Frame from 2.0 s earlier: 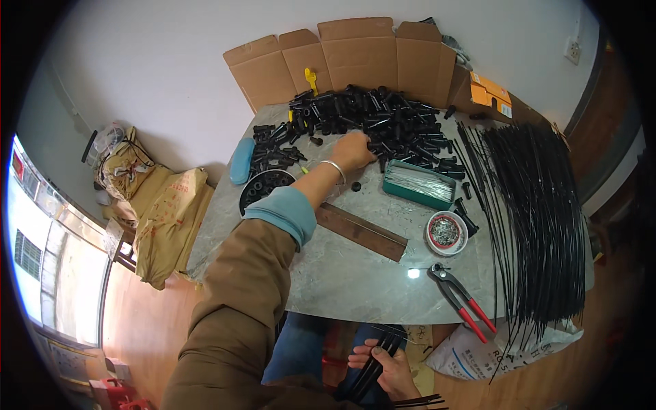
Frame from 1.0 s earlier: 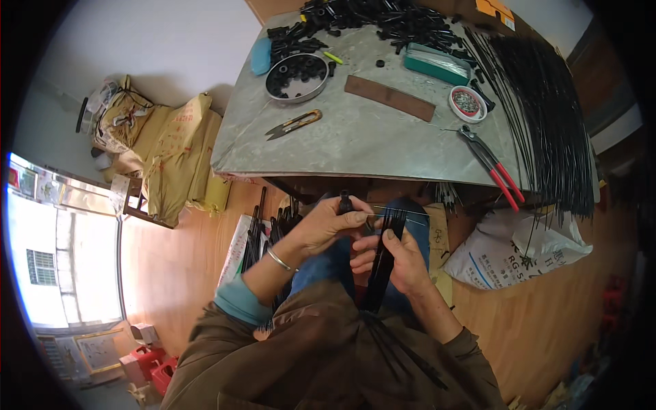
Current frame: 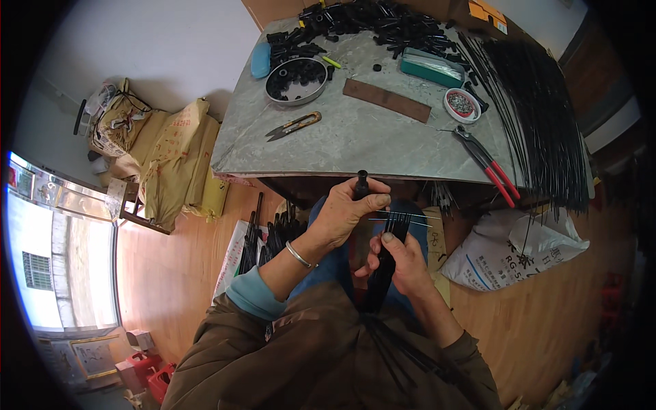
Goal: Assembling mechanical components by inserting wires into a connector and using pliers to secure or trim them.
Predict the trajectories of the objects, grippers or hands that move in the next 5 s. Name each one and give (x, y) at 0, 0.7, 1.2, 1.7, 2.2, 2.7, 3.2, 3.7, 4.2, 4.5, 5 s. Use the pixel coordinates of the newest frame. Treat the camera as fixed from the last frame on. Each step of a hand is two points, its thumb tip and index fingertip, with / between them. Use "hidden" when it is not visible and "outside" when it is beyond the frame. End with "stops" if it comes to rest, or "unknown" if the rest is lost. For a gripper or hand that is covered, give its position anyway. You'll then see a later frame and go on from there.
bundle of wired black umbrella ribs: (381, 277) (379, 274) (382, 275) (380, 273) (381, 273) (383, 274) (372, 218) (383, 223) (390, 283) (382, 279) (382, 280)
black plastic tubular connector: (361, 186) (361, 183) (349, 206) (348, 207) (348, 209) (352, 213) (339, 200) (393, 181) (408, 180) (394, 178) (396, 183)
left hand: (383, 198)/(384, 189) (385, 197)/(385, 192) (373, 210)/(375, 205) (374, 214)/(375, 205) (376, 218)/(375, 210) (380, 220)/(378, 217) (357, 197)/(361, 205) (392, 175)/(397, 187) (409, 185)/(417, 184) (401, 185)/(404, 183) (400, 186)/(410, 181)
right hand: (387, 231)/(378, 241) (381, 231)/(377, 226) (383, 229)/(380, 224) (377, 231)/(370, 230) (379, 232)/(371, 237) (381, 234)/(380, 229) (364, 224)/(374, 204) (375, 223)/(380, 202) (389, 230)/(393, 219) stops

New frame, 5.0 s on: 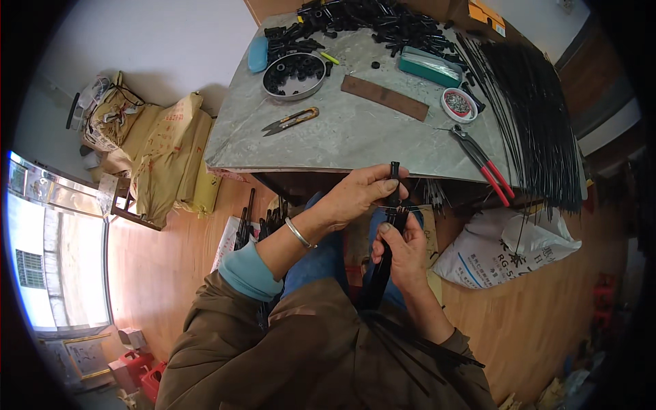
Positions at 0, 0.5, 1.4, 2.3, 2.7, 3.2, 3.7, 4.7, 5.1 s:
black plastic tubular connector: (395, 180) (391, 181) (387, 185) (384, 186) (389, 192) (388, 188) (392, 188) (399, 194) (398, 195)
left hand: (399, 184)/(408, 179) (392, 182)/(402, 176) (387, 184)/(397, 183) (385, 219)/(387, 202) (386, 221)/(390, 204) (387, 218)/(386, 204) (387, 215)/(390, 200) (390, 222)/(398, 207) (390, 224)/(397, 211)
right hand: (383, 224)/(388, 219) (383, 225)/(386, 221) (385, 224)/(386, 223) (381, 227)/(379, 230) (383, 231)/(372, 232) (384, 229)/(375, 230) (389, 227)/(381, 233) stops

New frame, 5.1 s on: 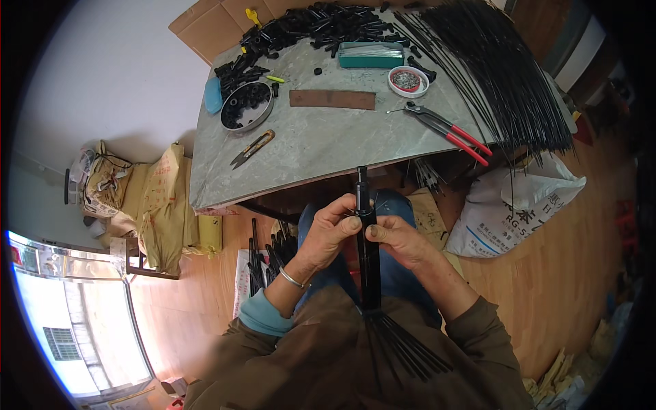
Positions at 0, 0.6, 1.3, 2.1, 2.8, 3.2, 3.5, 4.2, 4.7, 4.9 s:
bundle of wired black umbrella ribs: (370, 273) (371, 272) (376, 264) (356, 237) (357, 240) (355, 238) (354, 240) (348, 242) stops
black plastic tubular connector: (363, 189) (360, 190) (375, 180) (361, 159) (361, 166) (356, 165) (356, 168) (347, 167) stops
left hand: (359, 219)/(366, 204) (358, 221)/(370, 205) (356, 220)/(354, 190) (362, 185)/(358, 174) (359, 195)/(357, 180) (357, 193)/(353, 178) (356, 198)/(350, 183) (347, 198)/(343, 183) stops
right hand: (366, 227)/(359, 234) (367, 226)/(360, 229) (378, 216)/(368, 211) (356, 195)/(363, 177) (358, 210)/(371, 218) (357, 207)/(366, 215) (355, 205)/(359, 213) (346, 213)/(361, 219) (350, 209)/(360, 218) (344, 213)/(359, 219)

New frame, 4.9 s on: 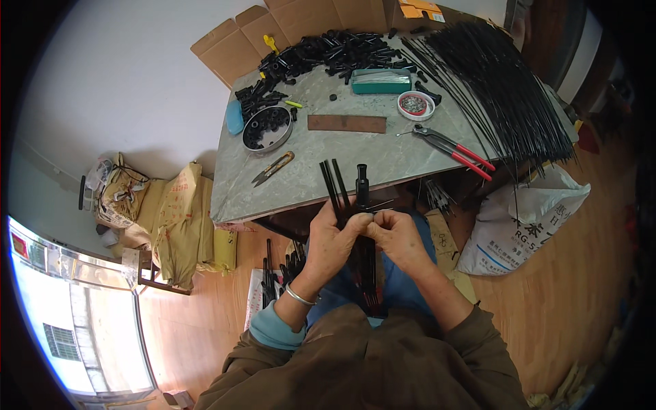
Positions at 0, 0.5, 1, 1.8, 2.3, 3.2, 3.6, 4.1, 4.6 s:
black plastic tubular connector: (362, 187) (352, 188) (352, 189) (359, 196) (360, 201) (354, 189) (360, 187) (349, 190) (361, 185)
red-handled pliers: (452, 149) (452, 149) (452, 149) (452, 149) (452, 149) (452, 149) (452, 149) (447, 147) (473, 170)
left hand: (362, 212)/(358, 200) (358, 212)/(358, 204) (359, 213)/(354, 205) (360, 217)/(364, 208) (356, 219)/(364, 211) (354, 206)/(362, 212) (359, 206)/(367, 208) (346, 207)/(362, 215) (355, 205)/(368, 217)
right hand: (359, 228)/(372, 234) (353, 229)/(364, 236) (354, 231)/(370, 232) (358, 235)/(372, 240) (366, 230)/(374, 239) (374, 218)/(375, 214) (380, 211)/(375, 222) (434, 153)/(445, 145) (459, 159)/(462, 166)

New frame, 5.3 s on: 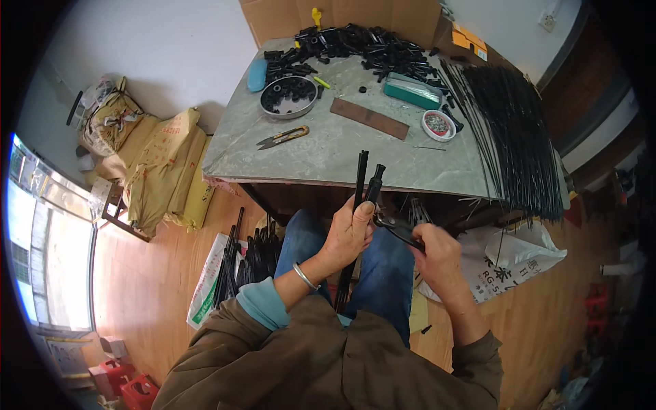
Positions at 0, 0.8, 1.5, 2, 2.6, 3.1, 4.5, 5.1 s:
bundle of wired black umbrella ribs: (353, 241) (348, 258) (327, 255) (337, 244) (344, 242) (346, 241) stops
black plastic tubular connector: (375, 184) (354, 191) (321, 186) (359, 195) (367, 197) (370, 196) (371, 187) (366, 187)
red-handled pliers: (410, 238) (420, 270) (405, 251) (393, 270) (393, 273) (393, 270) (396, 257) (412, 238)
left hand: (367, 202)/(375, 211) (348, 209)/(354, 221) (322, 204)/(334, 215) (352, 217)/(360, 225) (358, 215)/(371, 226) (359, 213)/(372, 227) (371, 198)/(368, 221) (379, 204)/(370, 221)
right hand: (411, 248)/(415, 237) (399, 290)/(399, 274) (396, 270)/(400, 269) (411, 283)/(407, 286) (394, 287)/(385, 297) (389, 282)/(393, 300) (400, 281)/(411, 267) (433, 257)/(432, 242)

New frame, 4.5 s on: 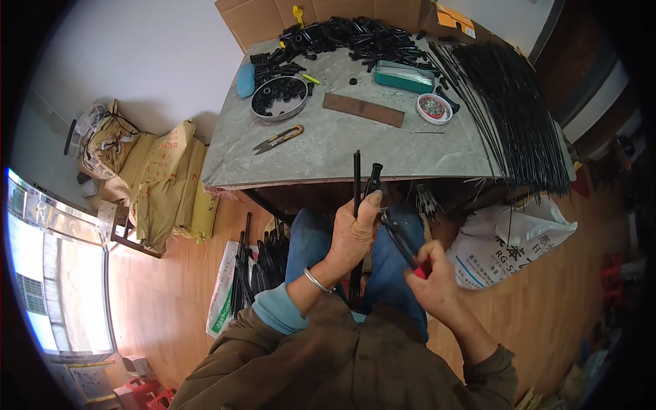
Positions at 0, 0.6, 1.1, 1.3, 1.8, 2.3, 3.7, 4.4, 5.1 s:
bundle of wired black umbrella ribs: (357, 236) (356, 234) (359, 235) (355, 235) (353, 238) (352, 239) (341, 225) (345, 208) (349, 215)
black plastic tubular connector: (374, 180) (369, 181) (374, 181) (373, 185) (373, 190) (373, 190) (347, 165) (354, 165) (362, 167)
red-handled pliers: (406, 249) (421, 229) (406, 252) (406, 252) (410, 266) (410, 269) (408, 208) (429, 93) (444, 91)
left hand: (375, 192)/(375, 215) (384, 197)/(377, 214) (376, 190)/(379, 211) (369, 194)/(378, 210) (365, 200)/(376, 218) (366, 199)/(381, 216) (342, 169)/(360, 189) (346, 168)/(365, 186) (355, 172)/(373, 190)
right hand: (412, 273)/(423, 257) (444, 246)/(442, 231) (409, 279)/(411, 264) (417, 273)/(417, 264) (419, 277)/(412, 280) (417, 281)/(413, 286) (422, 208)/(425, 201) (435, 105)/(444, 104) (441, 99)/(451, 101)

